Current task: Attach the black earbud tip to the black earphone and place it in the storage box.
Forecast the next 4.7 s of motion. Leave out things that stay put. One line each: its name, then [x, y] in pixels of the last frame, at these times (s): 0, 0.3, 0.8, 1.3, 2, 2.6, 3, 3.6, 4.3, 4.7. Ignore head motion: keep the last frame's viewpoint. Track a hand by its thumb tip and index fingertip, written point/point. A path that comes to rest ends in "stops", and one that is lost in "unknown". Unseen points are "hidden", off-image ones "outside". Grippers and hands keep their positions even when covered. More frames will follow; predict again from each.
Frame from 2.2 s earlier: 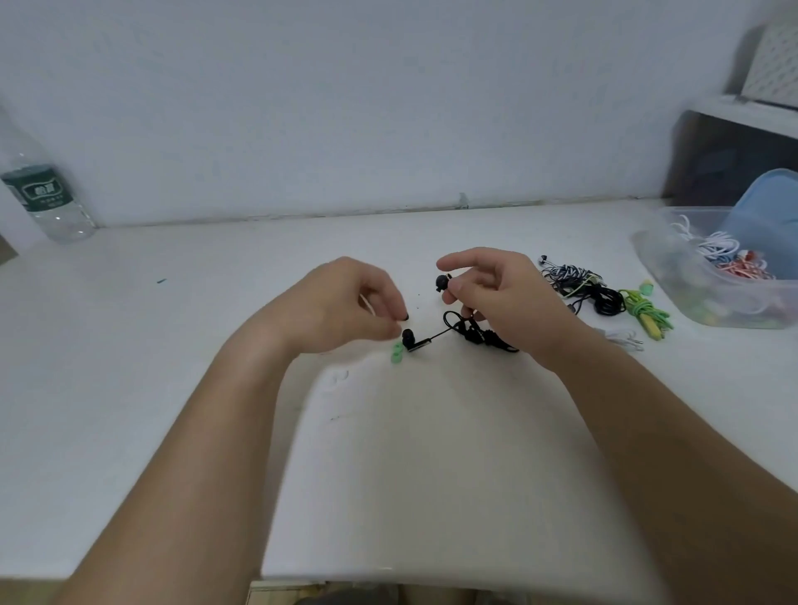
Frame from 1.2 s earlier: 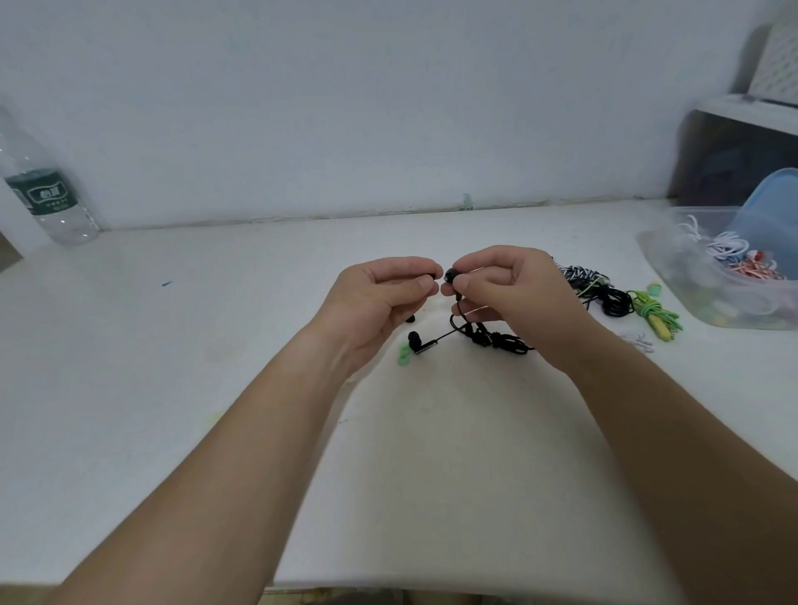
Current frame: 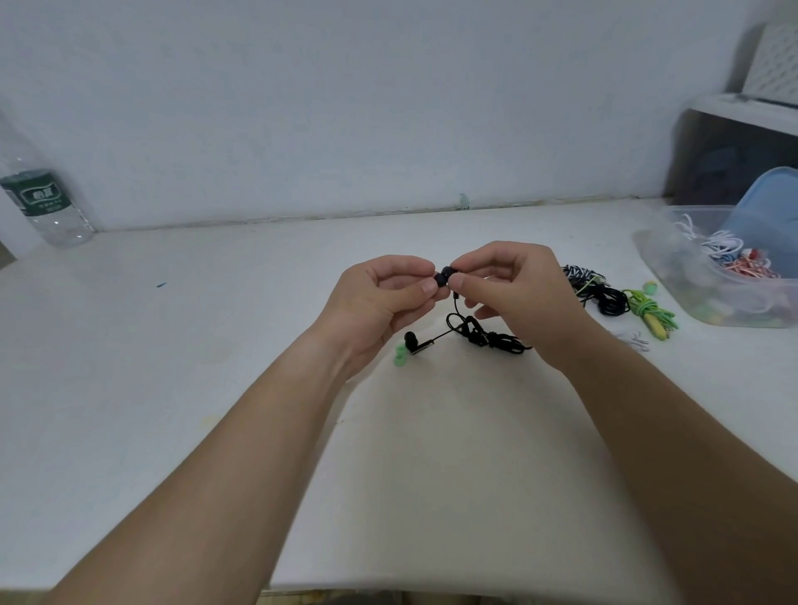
black earphone with stem earbuds: [474, 332] [474, 331] [474, 331] [474, 331] [474, 331] [490, 292] [564, 212] outside [762, 250] [762, 250]
left hand: [433, 290]/[431, 273] [433, 290]/[432, 273] [431, 287]/[431, 272] [434, 284]/[433, 268] [438, 278]/[436, 262] [421, 261]/[441, 255] [520, 236]/[532, 221] [775, 235]/[758, 223] [682, 232]/[727, 218] [561, 265]/[591, 266]
right hand: [452, 279]/[453, 270] [452, 282]/[452, 273] [450, 280]/[451, 272] [451, 276]/[456, 267] [443, 291]/[449, 271] [475, 281]/[470, 273] [561, 178]/[558, 173] [782, 199]/outside outside/[790, 222] [651, 261]/[628, 259]

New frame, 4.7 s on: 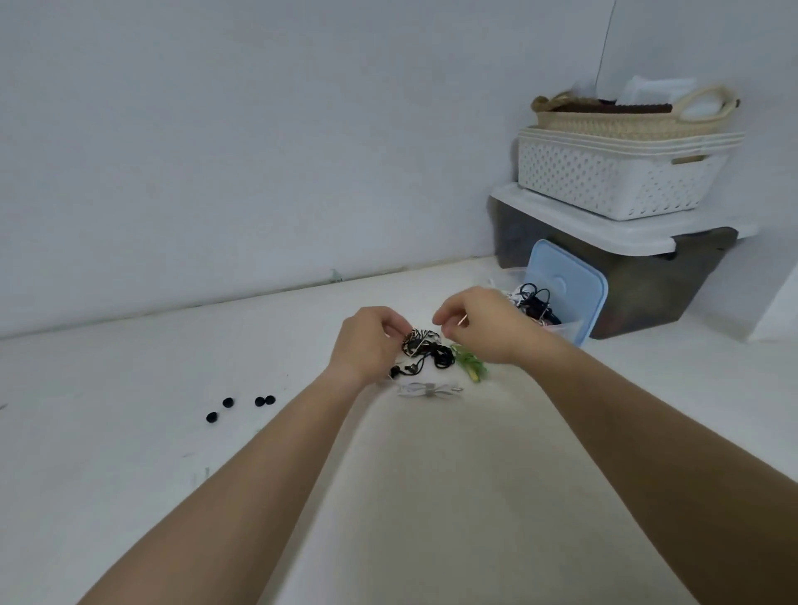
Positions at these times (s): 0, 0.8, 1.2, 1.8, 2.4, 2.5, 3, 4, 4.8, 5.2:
black earphone with inline remote: [436, 357] [428, 321] [409, 296] [342, 342] [333, 414] [330, 415] [313, 409] stops
black earbud tip: [259, 402] [259, 402] [259, 402] [259, 402] [259, 402] [259, 402] [259, 402] [267, 377] [269, 380] [270, 385]
left hand: [391, 335]/[412, 333] [386, 345]/[394, 341] [388, 314]/[398, 306] [285, 378]/[296, 362] [284, 398]/[283, 383] [280, 392]/[279, 378] [233, 388]/[242, 386] [259, 386]/[263, 374] [255, 389]/[263, 377] [260, 392]/[268, 382]
right hand: [450, 325]/[436, 325] [426, 302]/[416, 302] [413, 278]/[403, 278] [334, 335]/[342, 327] [303, 387]/[296, 375] [293, 386]/[280, 379] [283, 368]/[283, 366] [281, 375]/[278, 370] [281, 380]/[277, 377] [283, 385]/[275, 384]

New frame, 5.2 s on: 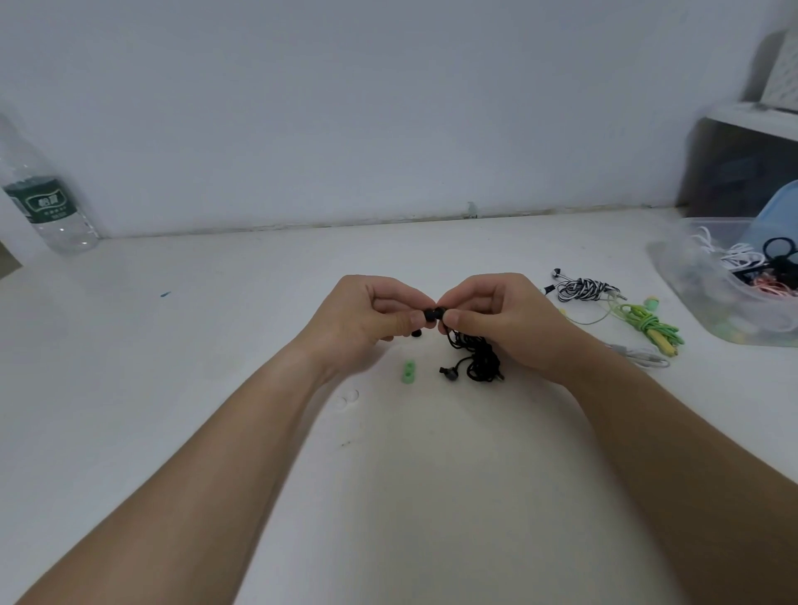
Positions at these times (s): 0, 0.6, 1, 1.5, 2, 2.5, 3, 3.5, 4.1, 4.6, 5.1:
black earphone with inline remote: [475, 354] [477, 357] [478, 358] [477, 355] [475, 347] [475, 368] [472, 352] [468, 330] [463, 331] [466, 331] [464, 338]
black earbud tip: [429, 314] [431, 319] [433, 322] [433, 311] [445, 293] [427, 332] [427, 332] hidden hidden hidden hidden
black earbud tip: [416, 333] [416, 333] [416, 333] [416, 333] [416, 333] [418, 310] [422, 298] [436, 289] [437, 290] [440, 293] [439, 300]
left hand: [421, 320]/[430, 311] [420, 327]/[430, 309] [425, 330]/[432, 309] [425, 315]/[430, 302] [422, 307]/[426, 305] [412, 310]/[419, 310] [413, 304]/[427, 294] [429, 302]/[430, 285] [434, 303]/[430, 287] [429, 302]/[438, 290] [431, 307]/[432, 295]
right hand: [447, 317]/[439, 314] [448, 320]/[443, 313] [449, 322]/[440, 315] [446, 315]/[440, 308] [457, 298]/[452, 294] [437, 319]/[435, 302] [442, 348]/[433, 348] [464, 279]/[466, 272] [457, 292]/[452, 282] [458, 292]/[454, 283] [455, 300]/[451, 290]

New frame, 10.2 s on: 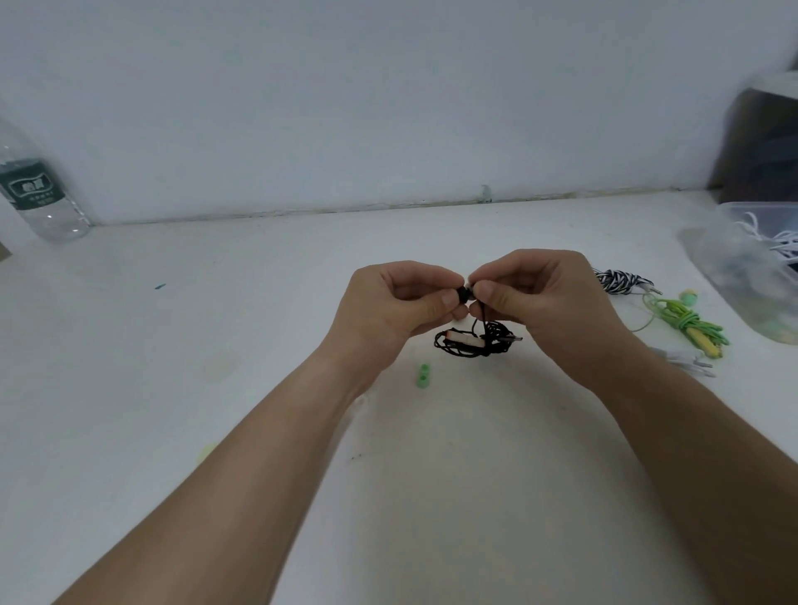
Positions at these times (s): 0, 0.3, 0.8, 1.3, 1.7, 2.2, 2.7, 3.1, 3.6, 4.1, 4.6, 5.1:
black earphone with inline remote: [479, 339] [479, 339] [473, 335] [475, 327] [473, 328] [475, 340] [472, 327] [475, 329] [463, 329] [464, 318] [521, 266] outside
black earbud tip: [461, 294] [459, 296] [460, 287] [461, 276] [457, 278] [465, 287] [462, 275] [460, 279] [444, 281] hidden hidden hidden
left hand: [447, 299]/[456, 285] [448, 302]/[454, 288] [448, 297]/[454, 280] [448, 285]/[451, 275] [446, 286]/[448, 275] [456, 294]/[464, 284] [453, 283]/[454, 276] [456, 291]/[457, 271] [446, 287]/[448, 270] [434, 292]/[438, 282] [469, 244]/[481, 245] outside
right hand: [479, 290]/[473, 284] [473, 292]/[468, 286] [470, 280]/[472, 274] [476, 275]/[475, 266] [473, 285]/[472, 270] [475, 290]/[473, 279] [474, 285]/[473, 271] [475, 287]/[473, 273] [512, 305]/[472, 273] [454, 336]/[447, 306] [498, 296]/[490, 246] outside

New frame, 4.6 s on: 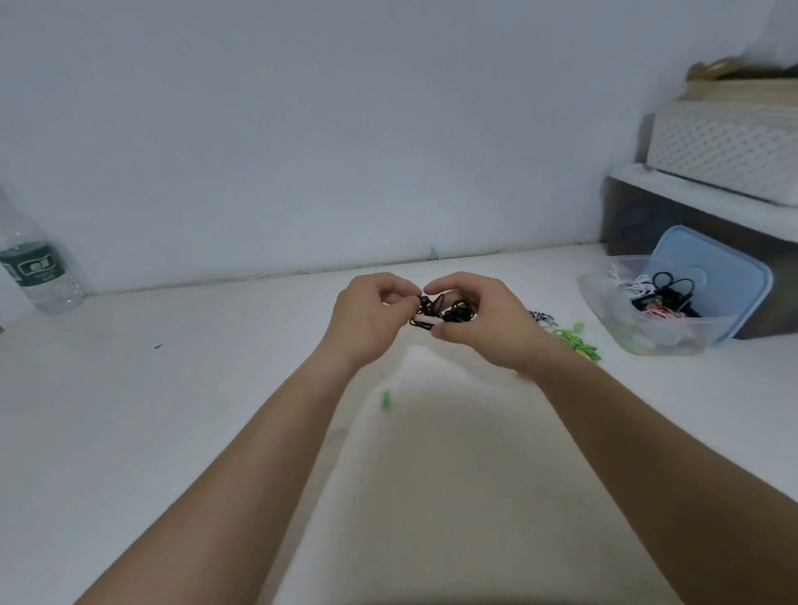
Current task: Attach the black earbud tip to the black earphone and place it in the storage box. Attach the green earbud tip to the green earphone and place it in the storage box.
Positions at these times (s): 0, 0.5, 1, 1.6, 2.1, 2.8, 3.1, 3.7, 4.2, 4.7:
black earphone with inline remote: [443, 312] [665, 251] [658, 249] [659, 277] stops
green earphone: [575, 343] [575, 343] [575, 343] [575, 343] [577, 338] [525, 225] [499, 225] [473, 354] [433, 390] [484, 393]
left hand: [412, 298]/[421, 297] [616, 244]/[636, 243] [632, 247]/[642, 244] [567, 261]/[589, 258] [506, 319]/[523, 314] [468, 259]/[496, 277] [455, 276]/[501, 304] [371, 384]/[378, 349] [420, 374]/[406, 361] [391, 342]/[394, 339]
right hand: [437, 333]/[428, 298] [644, 278]/[639, 243] [674, 258]/[648, 237] [637, 241]/[617, 241] [587, 352]/[605, 348] [533, 238]/[537, 237] [503, 235]/[508, 236] [492, 371]/[494, 371] [442, 373]/[415, 354] [432, 351]/[429, 343]

